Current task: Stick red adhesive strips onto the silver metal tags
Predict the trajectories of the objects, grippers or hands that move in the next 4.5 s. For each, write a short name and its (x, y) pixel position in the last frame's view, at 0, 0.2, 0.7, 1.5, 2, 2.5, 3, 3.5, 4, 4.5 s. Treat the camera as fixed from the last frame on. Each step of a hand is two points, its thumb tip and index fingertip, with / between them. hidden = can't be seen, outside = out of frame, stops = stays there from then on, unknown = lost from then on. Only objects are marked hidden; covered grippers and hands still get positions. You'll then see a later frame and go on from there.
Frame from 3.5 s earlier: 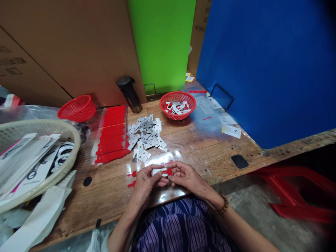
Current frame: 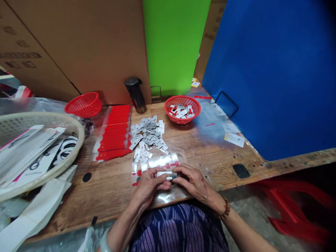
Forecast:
silver metal tag: (166, 174) (163, 171) (162, 162) (163, 161) (165, 164) (167, 172) stops
red adhesive strip: hidden hidden (174, 165) (173, 166) (175, 168) (172, 172) stops
left hand: (169, 174)/(167, 171) (165, 172)/(162, 169) (164, 163)/(160, 160) (166, 162)/(161, 159) (167, 163)/(163, 161) (168, 171)/(168, 168) (172, 169)/(170, 167) stops
right hand: (175, 179)/(171, 174) (181, 171)/(178, 161) (179, 162)/(177, 164) (179, 165)/(178, 169) (181, 167)/(180, 169) (178, 171)/(179, 174) (179, 172)/(178, 174) stops

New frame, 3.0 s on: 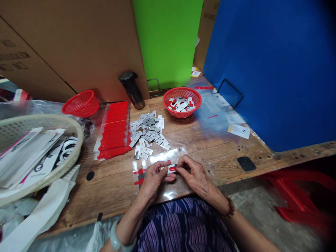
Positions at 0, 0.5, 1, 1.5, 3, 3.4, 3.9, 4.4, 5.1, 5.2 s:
silver metal tag: (169, 169) (168, 168) (168, 168) (168, 168) (165, 168) (164, 169) (163, 167) (176, 103) hidden hidden
pile of silver metal tags: (148, 132) (148, 132) (148, 132) (148, 132) (148, 132) (148, 132) (148, 132) (150, 133) (153, 140) (155, 141)
left hand: (172, 165)/(170, 164) (172, 165)/(171, 164) (173, 168)/(170, 164) (172, 168)/(169, 164) (169, 168)/(165, 164) (170, 169)/(166, 165) (169, 167)/(167, 165) (139, 122)/(138, 118) (157, 125)/(160, 121) (161, 128)/(163, 124)
right hand: (180, 168)/(179, 170) (179, 167)/(179, 170) (179, 167)/(178, 170) (179, 168)/(178, 171) (183, 159)/(182, 150) (170, 163)/(171, 168) (166, 172)/(170, 167) (167, 103)/(172, 95) (158, 123)/(156, 122) (162, 126)/(159, 125)

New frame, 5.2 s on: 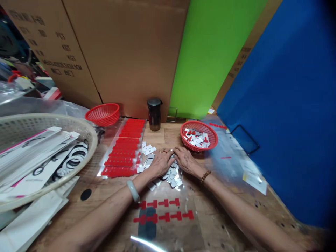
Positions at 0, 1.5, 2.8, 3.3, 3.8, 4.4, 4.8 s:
silver metal tag: hidden hidden (177, 201) (184, 208) (188, 223) (174, 209) (177, 208)
left hand: (175, 159)/(177, 154) (173, 214)/(177, 213) (177, 206)/(173, 202) (186, 216)/(182, 214) (189, 223)/(185, 224) (173, 209)/(172, 206) (181, 211)/(178, 205)
right hand: (175, 156)/(172, 153) (182, 183)/(184, 184) (186, 199)/(181, 197) (185, 231)/(175, 222) (194, 226)/(191, 218) (201, 217)/(197, 217) (194, 215)/(193, 219)

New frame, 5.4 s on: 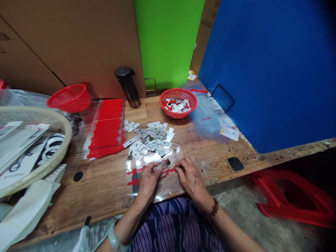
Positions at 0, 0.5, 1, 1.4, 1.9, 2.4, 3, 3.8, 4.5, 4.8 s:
silver metal tag: (162, 165) (162, 165) (163, 168) (165, 173) stops
left hand: (166, 167)/(162, 164) (165, 166)/(161, 163) (164, 171)/(163, 163) (167, 177)/(166, 169) (169, 176)/(168, 169) (167, 178)/(167, 170) (171, 176)/(168, 170) (169, 172)/(165, 166) stops
right hand: (179, 167)/(177, 170) (179, 174)/(178, 178) (179, 171)/(182, 172) (175, 173)/(177, 174) (176, 173)/(177, 174) (175, 173)/(176, 174) (174, 174)/(175, 175) (174, 174)/(174, 177) (176, 170)/(174, 171) (176, 170)/(174, 172)

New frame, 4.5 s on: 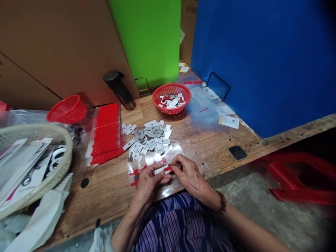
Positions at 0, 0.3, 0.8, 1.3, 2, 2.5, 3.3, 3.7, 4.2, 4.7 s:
silver metal tag: (162, 169) (162, 170) (163, 171) (161, 172) (157, 175) (160, 172) hidden hidden hidden hidden
red adhesive strip: (167, 169) (168, 170) (168, 170) (167, 170) (164, 175) (162, 172) hidden hidden hidden hidden
left hand: (168, 170)/(164, 165) (168, 171)/(163, 165) (167, 173)/(163, 167) (166, 174)/(162, 167) (164, 172)/(160, 170) (161, 167)/(162, 167) (158, 165)/(158, 164) (158, 165)/(158, 164) (162, 168)/(161, 170) (159, 171)/(157, 173)
right hand: (174, 166)/(173, 168) (175, 166)/(173, 168) (174, 166)/(172, 168) (176, 162)/(175, 152) (165, 167)/(165, 171) (162, 168)/(166, 169) (164, 143)/(162, 141) (165, 146)/(164, 145) (160, 173)/(163, 166) (162, 173)/(161, 165)

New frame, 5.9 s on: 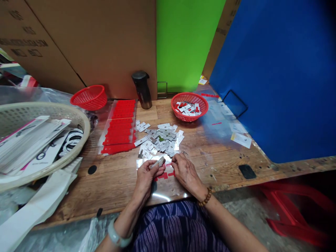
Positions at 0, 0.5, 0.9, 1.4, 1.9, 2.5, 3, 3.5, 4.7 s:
silver metal tag: (158, 164) (157, 164) (158, 163) (158, 163) (158, 163) (159, 163) (168, 171) stops
red adhesive strip: (169, 165) (169, 165) (170, 164) (169, 164) (170, 165) (168, 174) (176, 173) stops
left hand: (161, 163)/(157, 162) (161, 164)/(157, 162) (161, 163)/(157, 161) (160, 163)/(157, 161) (162, 163)/(157, 162) (160, 164)/(156, 161) (172, 176)/(169, 166) stops
right hand: (175, 163)/(172, 164) (175, 163)/(172, 165) (176, 164)/(172, 160) (174, 166)/(173, 169) (173, 167)/(172, 167) (173, 173)/(172, 177) (179, 171)/(182, 171) stops

